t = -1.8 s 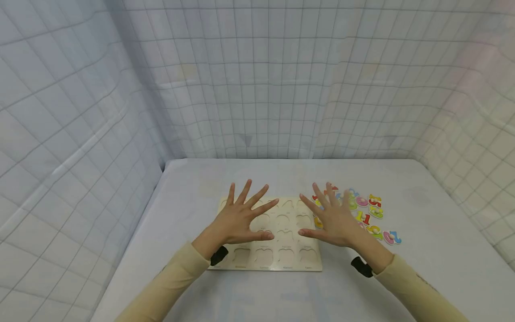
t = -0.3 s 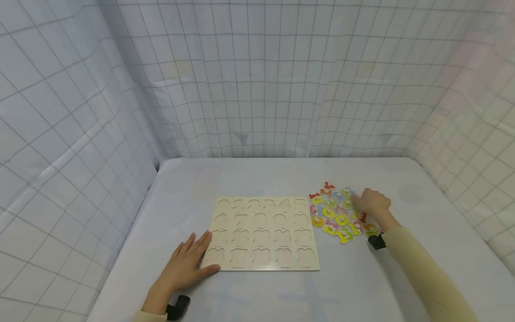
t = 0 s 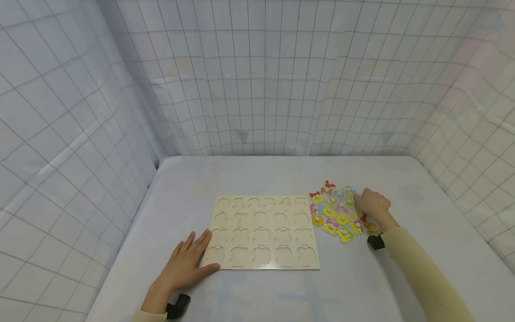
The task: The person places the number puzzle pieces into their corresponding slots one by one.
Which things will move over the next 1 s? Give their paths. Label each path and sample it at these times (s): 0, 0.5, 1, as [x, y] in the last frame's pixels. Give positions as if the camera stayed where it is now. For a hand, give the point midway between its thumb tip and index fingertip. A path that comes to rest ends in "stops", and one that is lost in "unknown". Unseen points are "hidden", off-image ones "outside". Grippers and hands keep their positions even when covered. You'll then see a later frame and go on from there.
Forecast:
right hand: [351, 198] [345, 193] [290, 190]

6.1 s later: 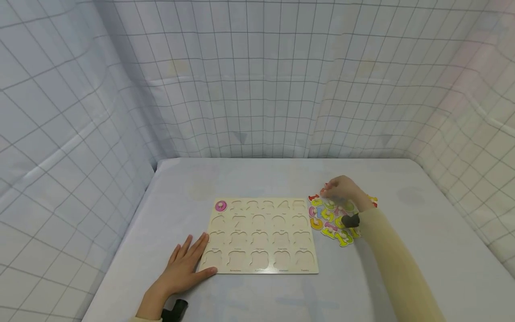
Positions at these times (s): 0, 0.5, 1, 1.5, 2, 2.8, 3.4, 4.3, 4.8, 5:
orange-red number 1 puzzle piece: [324, 191] [300, 189] [261, 198] [240, 206] stops
right hand: [316, 193] [291, 189] [252, 198] [230, 204] [227, 205] [226, 206] [229, 204] [324, 193] [328, 197] [328, 198]

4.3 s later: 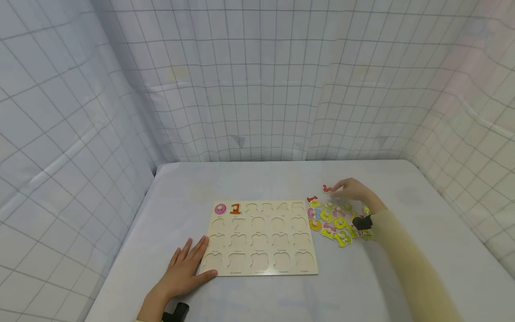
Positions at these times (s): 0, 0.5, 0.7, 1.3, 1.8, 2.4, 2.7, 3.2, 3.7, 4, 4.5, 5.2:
blue number 2 puzzle piece: [336, 199] [336, 199] [335, 198] [336, 195] [314, 193] [270, 200] [255, 203] [251, 207] stops
right hand: [322, 195] [326, 199] [326, 199] [328, 196] [307, 194] [262, 200] [247, 204] [242, 206] [242, 208] [242, 208] [249, 203] [318, 200]

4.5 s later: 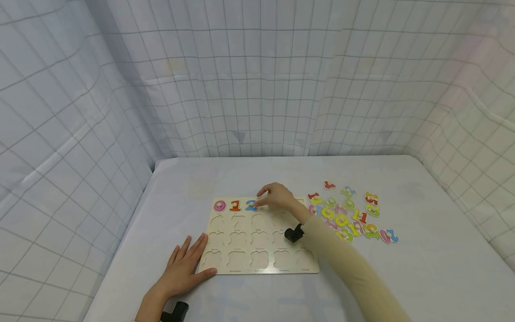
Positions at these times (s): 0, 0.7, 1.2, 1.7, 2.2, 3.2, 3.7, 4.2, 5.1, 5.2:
green number 3 puzzle piece: [331, 202] [331, 202] [330, 202] [327, 200] [293, 201] [268, 207] stops
right hand: [249, 201] [320, 198] [324, 204] [321, 198] [286, 199] [259, 206] [259, 206] [260, 203] [317, 181] [319, 182]

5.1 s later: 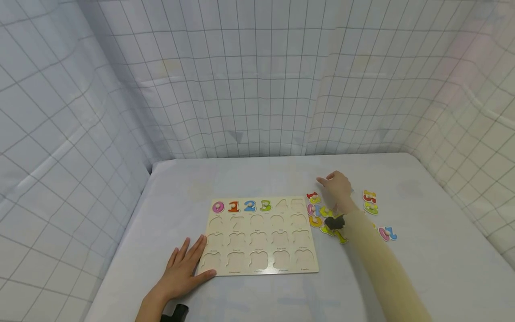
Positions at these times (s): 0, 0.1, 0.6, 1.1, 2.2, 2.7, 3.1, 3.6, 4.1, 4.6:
right hand: [315, 180] [317, 181] [319, 186] [316, 184] [276, 199] [272, 206] [273, 206] [273, 206] [278, 203] [300, 192]

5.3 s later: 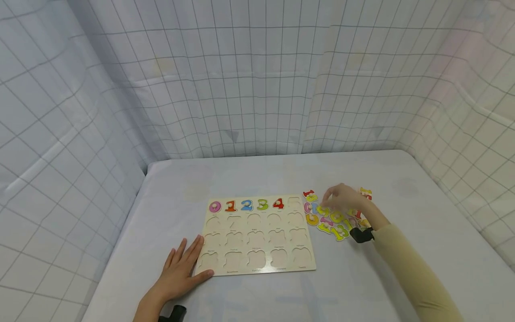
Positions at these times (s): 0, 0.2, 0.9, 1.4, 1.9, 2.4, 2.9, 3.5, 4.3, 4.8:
yellow number 5 puzzle piece: [323, 210] [323, 210] [324, 208] [308, 201] [295, 203] stops
right hand: [315, 204] [314, 209] [315, 207] [301, 201] [289, 202] [286, 203] [286, 204] [306, 197] [334, 200] [336, 200]

